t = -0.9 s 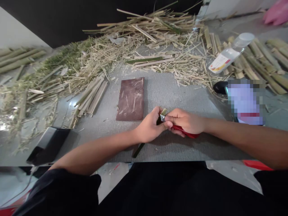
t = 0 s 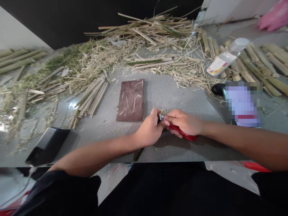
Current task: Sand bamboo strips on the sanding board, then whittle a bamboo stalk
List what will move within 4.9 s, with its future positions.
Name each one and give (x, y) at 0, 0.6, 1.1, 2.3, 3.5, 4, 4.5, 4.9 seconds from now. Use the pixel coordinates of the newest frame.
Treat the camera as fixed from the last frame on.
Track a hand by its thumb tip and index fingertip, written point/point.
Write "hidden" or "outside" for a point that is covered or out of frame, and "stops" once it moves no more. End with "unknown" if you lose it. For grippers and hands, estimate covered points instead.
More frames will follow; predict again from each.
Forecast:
left hand: (172, 119)/(161, 119) (172, 122)/(161, 119) (172, 119)/(160, 118) (174, 121)/(160, 120) (172, 118)/(161, 121) (177, 126)/(162, 121) (174, 120)/(164, 122) (178, 126)/(160, 120)

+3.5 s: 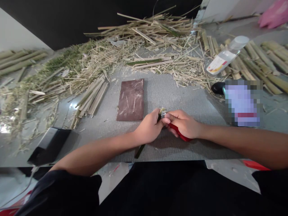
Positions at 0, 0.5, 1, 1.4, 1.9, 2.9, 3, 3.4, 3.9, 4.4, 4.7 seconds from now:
left hand: (172, 117)/(161, 121) (177, 124)/(162, 121) (174, 119)/(164, 121) (178, 125)/(160, 119) (173, 119)/(160, 119) (172, 119)/(160, 116) (173, 120)/(161, 116) (169, 117)/(160, 116) (171, 118)/(160, 115) (167, 117)/(161, 115) (173, 122)/(161, 114)

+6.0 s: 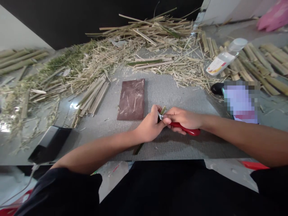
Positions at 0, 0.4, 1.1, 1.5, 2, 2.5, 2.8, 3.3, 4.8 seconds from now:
right hand: (160, 116)/(172, 126) (162, 114)/(171, 126) (168, 106)/(170, 109) (165, 116)/(173, 126) (163, 113)/(170, 124) (162, 113)/(169, 123) (162, 117)/(172, 126) (161, 117)/(171, 125) (162, 114)/(169, 124)

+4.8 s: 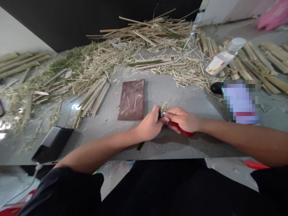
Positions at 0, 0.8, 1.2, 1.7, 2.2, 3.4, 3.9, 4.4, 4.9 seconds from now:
red utility knife: (177, 125) (179, 124) (177, 126) (179, 124) (180, 125) (180, 119) (179, 123) stops
left hand: (168, 118)/(161, 116) (168, 119)/(160, 115) (167, 118)/(160, 116) (168, 122)/(161, 116) (168, 121)/(161, 116) (167, 116)/(161, 114) (173, 121)/(161, 114) (169, 117)/(161, 115) (170, 118)/(161, 115)
right hand: (162, 114)/(169, 124) (162, 114)/(170, 123) (162, 114)/(169, 124) (162, 118)/(171, 126) (162, 117)/(170, 126) (169, 102)/(170, 106) (164, 114)/(173, 123) (162, 113)/(169, 123) (161, 115)/(169, 123)

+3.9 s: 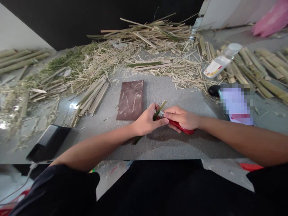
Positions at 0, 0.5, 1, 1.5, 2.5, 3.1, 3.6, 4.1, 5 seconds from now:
left hand: (171, 122)/(159, 114) (167, 118)/(160, 116) (168, 118)/(160, 116) (168, 118)/(159, 116) (164, 116)/(157, 116) (165, 120)/(159, 116) (165, 120)/(159, 116) (167, 119)/(158, 116) (167, 116)/(158, 118)

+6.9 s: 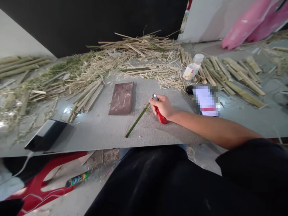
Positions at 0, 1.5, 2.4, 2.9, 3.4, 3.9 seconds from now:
green bamboo strip: (138, 120) (143, 117) (141, 113) (140, 109) stops
red utility knife: (159, 111) (159, 107) (155, 111) (156, 113) (157, 115) (154, 116)
right hand: (149, 100)/(152, 104) (151, 94)/(154, 99) (148, 101)/(148, 110) (146, 106)/(148, 115) (146, 109)/(151, 116) (145, 108)/(150, 115)

